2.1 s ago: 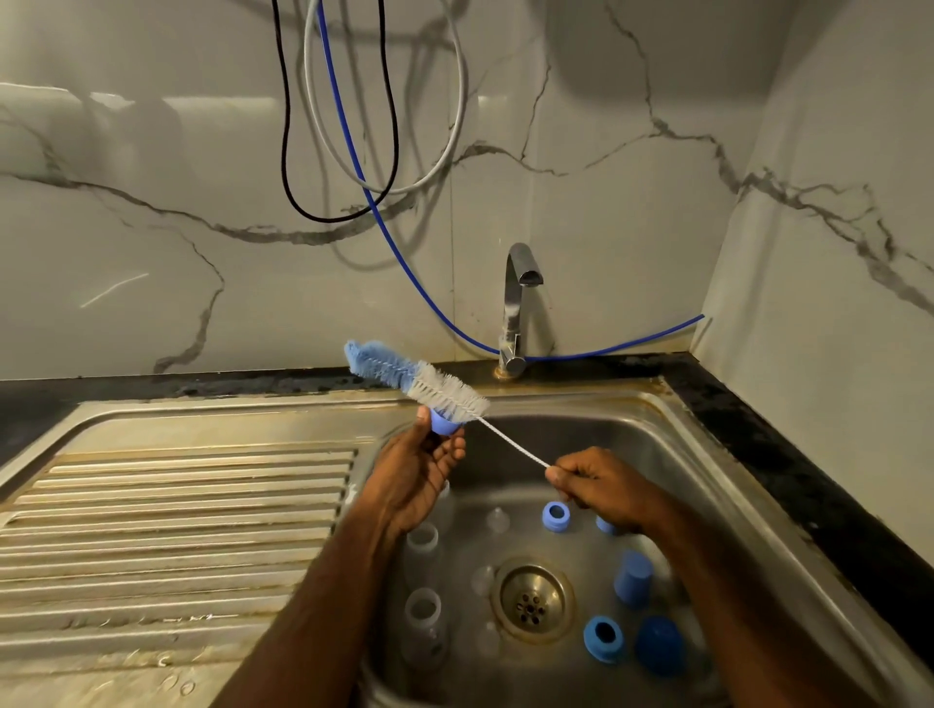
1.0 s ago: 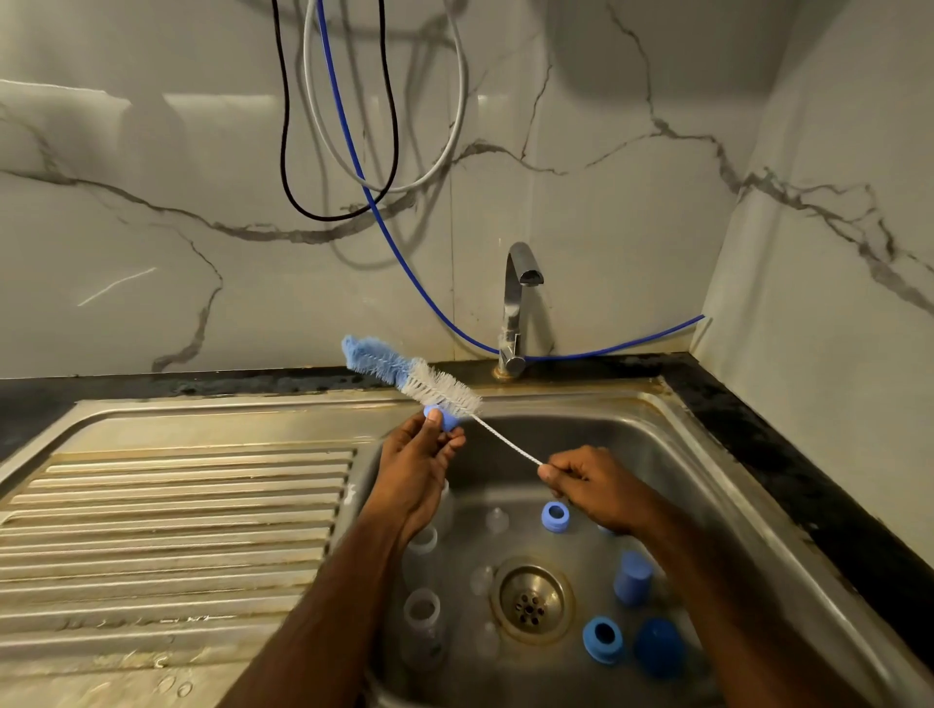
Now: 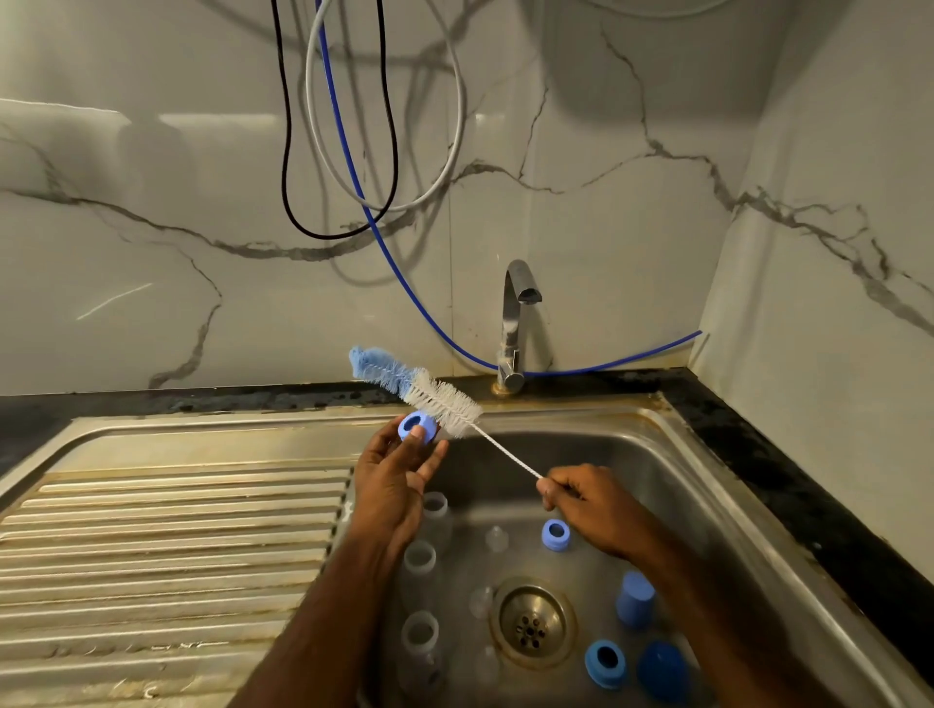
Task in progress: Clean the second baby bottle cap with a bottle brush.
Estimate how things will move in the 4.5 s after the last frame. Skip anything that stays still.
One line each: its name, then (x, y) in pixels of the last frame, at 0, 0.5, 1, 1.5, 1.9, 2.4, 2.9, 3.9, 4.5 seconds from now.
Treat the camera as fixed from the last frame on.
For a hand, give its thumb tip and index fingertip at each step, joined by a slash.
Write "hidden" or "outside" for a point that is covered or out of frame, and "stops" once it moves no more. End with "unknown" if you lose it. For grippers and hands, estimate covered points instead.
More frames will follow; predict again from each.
periwinkle bottle screw ring: (417, 428) (430, 434) (429, 430) (446, 436) (448, 433) (421, 416) (441, 431) (431, 418) (433, 429)
left hand: (421, 433)/(417, 420) (414, 421)/(422, 420) (420, 438)/(422, 418) (444, 436)/(447, 422) (440, 434)/(443, 417) (415, 427)/(420, 410) (439, 439)/(435, 422) (426, 433)/(436, 413) (427, 435)/(434, 424)

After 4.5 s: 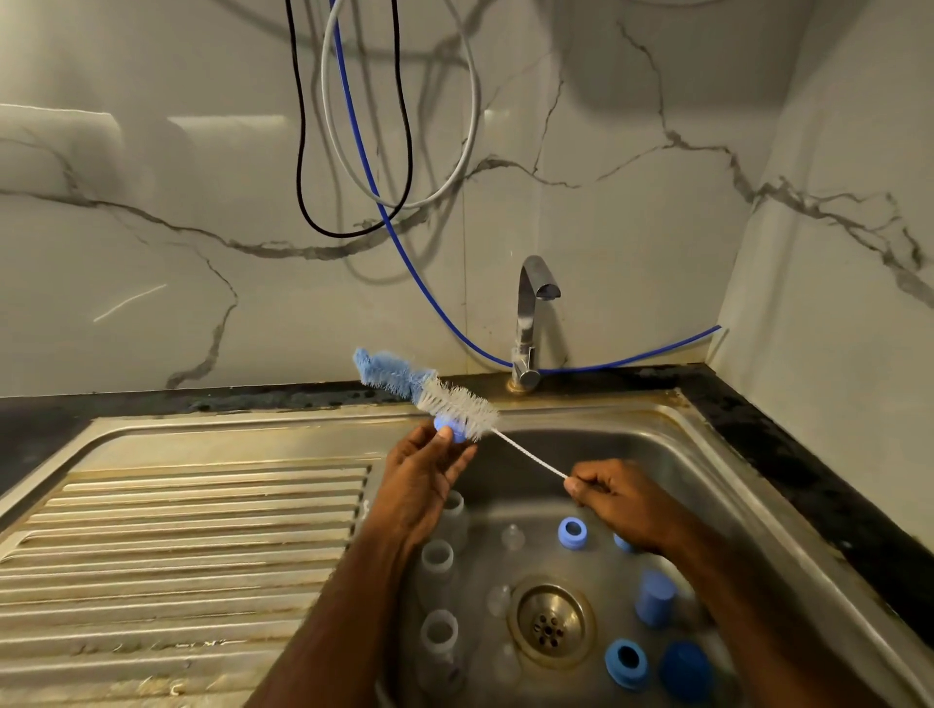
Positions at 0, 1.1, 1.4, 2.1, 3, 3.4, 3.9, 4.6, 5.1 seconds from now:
blue and white bottle brush: (464, 409) (460, 406) (458, 414) (453, 391) (468, 401) (467, 382) (457, 403) (476, 386) (517, 392)
periwinkle bottle screw ring: (450, 428) (436, 417) (438, 424) (487, 433) (452, 423) (449, 412) (449, 422) (463, 415) (522, 484)
left hand: (444, 433)/(450, 423) (431, 420)/(438, 411) (438, 426)/(437, 416) (480, 443)/(482, 426) (446, 434)/(445, 411) (440, 421)/(454, 410) (434, 417)/(461, 421) (449, 425)/(464, 411) (529, 503)/(525, 461)
right hand: (568, 481)/(583, 508) (563, 478)/(578, 504) (563, 476)/(577, 501) (545, 471)/(560, 498) (565, 477)/(581, 504) (552, 475)/(564, 505) (554, 479)/(571, 506) (564, 472)/(575, 500) (614, 471)/(634, 495)

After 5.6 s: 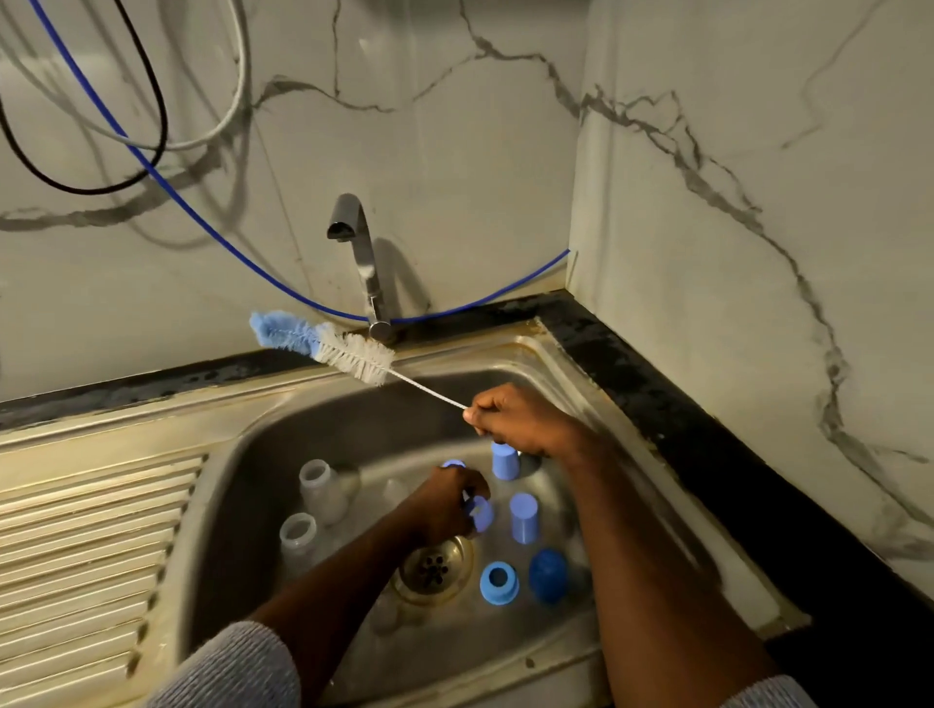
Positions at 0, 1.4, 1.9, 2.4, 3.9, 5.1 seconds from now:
blue and white bottle brush: (362, 356) (322, 360) (309, 418) (282, 421) (305, 396) (286, 398)
tall periwinkle bottle cap: (524, 518) (281, 429) (162, 417) (167, 419) (149, 407) (175, 416)
left hand: (465, 531)/(476, 505) (266, 429)/(280, 425) (149, 426)/(149, 421) (170, 404)/(150, 408) (156, 407)/(133, 396) (165, 408)/(175, 413)
right hand: (465, 412)/(485, 433) (441, 418)/(437, 432) (437, 445)/(434, 463) (413, 456)/(419, 450) (438, 412)/(437, 405) (429, 411)/(429, 398)

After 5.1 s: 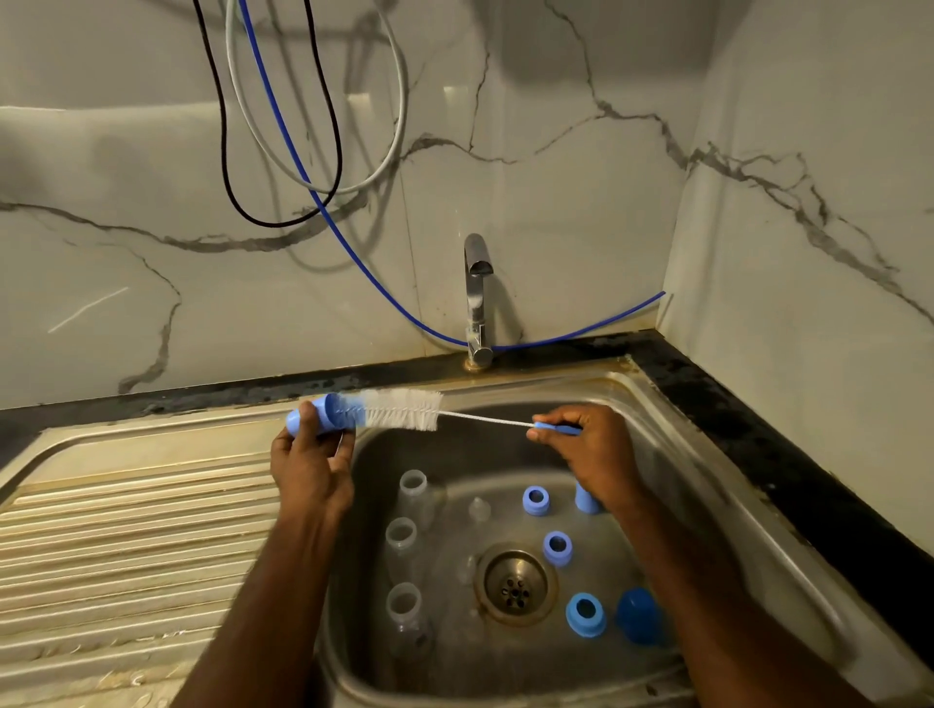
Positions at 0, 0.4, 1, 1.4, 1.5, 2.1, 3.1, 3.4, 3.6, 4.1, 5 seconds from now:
blue and white bottle brush: (409, 410) (423, 405) (426, 398) (409, 406) (432, 400) (424, 402) (400, 419) (393, 422) (407, 412) (437, 391) (396, 388)
tall periwinkle bottle cap: (315, 416) (305, 416) (303, 403) (308, 405) (333, 398) (315, 402) (295, 399) (298, 398) (310, 398) (288, 400) (413, 418)
left hand: (312, 408)/(312, 413) (310, 408)/(307, 410) (300, 404)/(307, 399) (309, 410)/(304, 397) (317, 406)/(313, 392) (307, 409)/(301, 394) (280, 408)/(295, 389) (295, 403)/(275, 392) (310, 399)/(289, 384) (285, 398)/(259, 386) (399, 412)/(409, 408)
right hand: (534, 435)/(536, 422) (541, 434)/(543, 422) (541, 434)/(542, 425) (531, 435)/(532, 426) (548, 429)/(549, 417) (544, 428)/(546, 417) (514, 450)/(526, 488) (502, 476)/(519, 478) (520, 448)/(525, 453) (552, 426)/(550, 437) (504, 440)/(505, 456)

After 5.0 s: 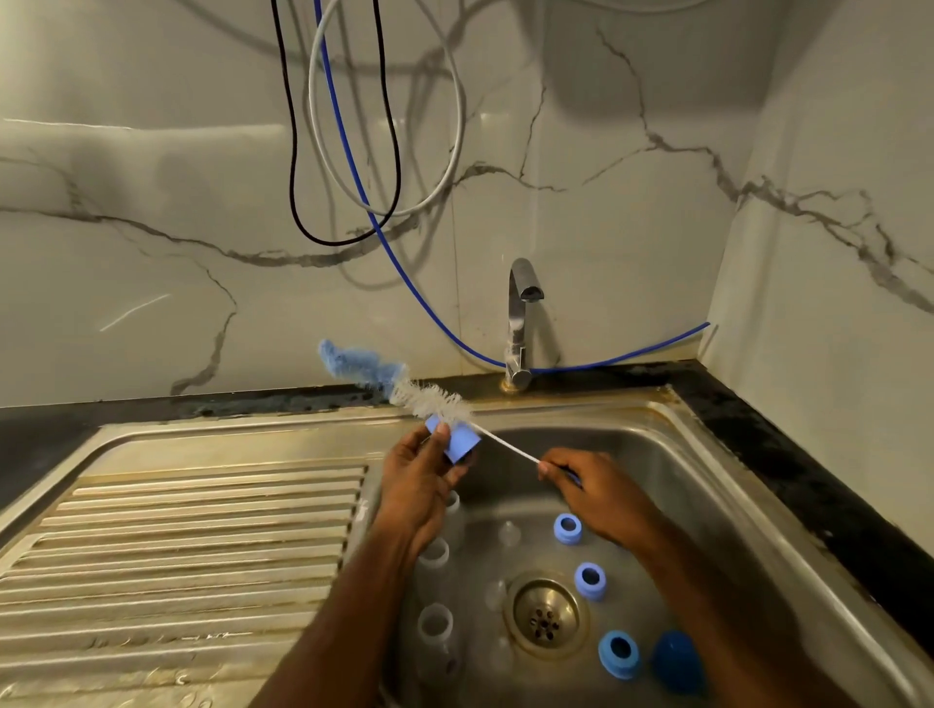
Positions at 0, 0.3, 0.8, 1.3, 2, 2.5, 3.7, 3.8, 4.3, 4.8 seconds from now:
blue and white bottle brush: (438, 406) (458, 407) (439, 403) (460, 391) (458, 373) (456, 432) (466, 404) (486, 399) (481, 400) (469, 396)
tall periwinkle bottle cap: (454, 436) (432, 429) (449, 434) (455, 421) (463, 423) (440, 432) (459, 431) (449, 423) (435, 421) (442, 422)
left hand: (441, 430)/(449, 427) (422, 427)/(429, 420) (453, 428)/(450, 420) (448, 432)/(453, 420) (445, 430)/(457, 419) (457, 442)/(446, 423) (472, 442)/(460, 415) (462, 437)/(448, 407) (424, 415)/(438, 416) (428, 412)/(447, 420)
right hand: (544, 465)/(544, 482) (560, 466)/(562, 482) (541, 469)/(541, 485) (557, 459)/(556, 477) (541, 466)/(550, 488) (562, 470)/(560, 484) (564, 450)/(564, 469) (580, 450)/(581, 466) (577, 453)/(576, 467) (569, 458)/(555, 464)

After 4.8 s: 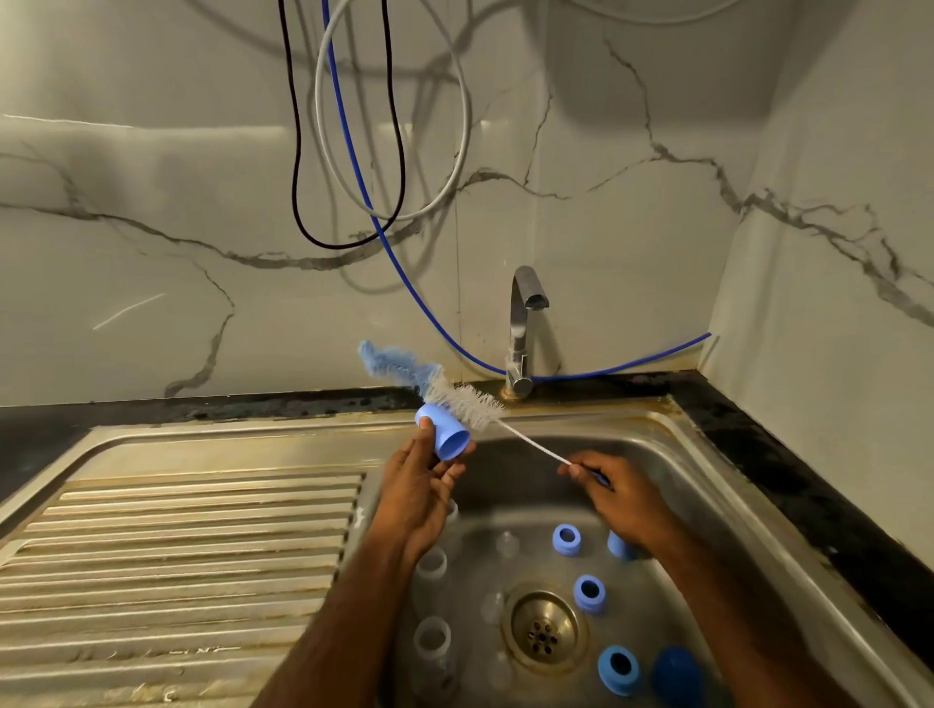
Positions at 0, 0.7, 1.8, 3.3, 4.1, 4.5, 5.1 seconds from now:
blue and white bottle brush: (470, 404) (460, 419) (471, 409) (479, 410) (485, 393) (479, 399) (480, 390)
tall periwinkle bottle cap: (442, 431) (460, 447) (461, 440) (439, 432) (456, 429) (441, 425) (472, 441)
left hand: (429, 420)/(447, 428) (438, 436)/(465, 440) (480, 453)/(462, 427) (446, 443)/(442, 423) (453, 438)/(456, 428) (421, 422)/(468, 433) (466, 437)/(488, 446)

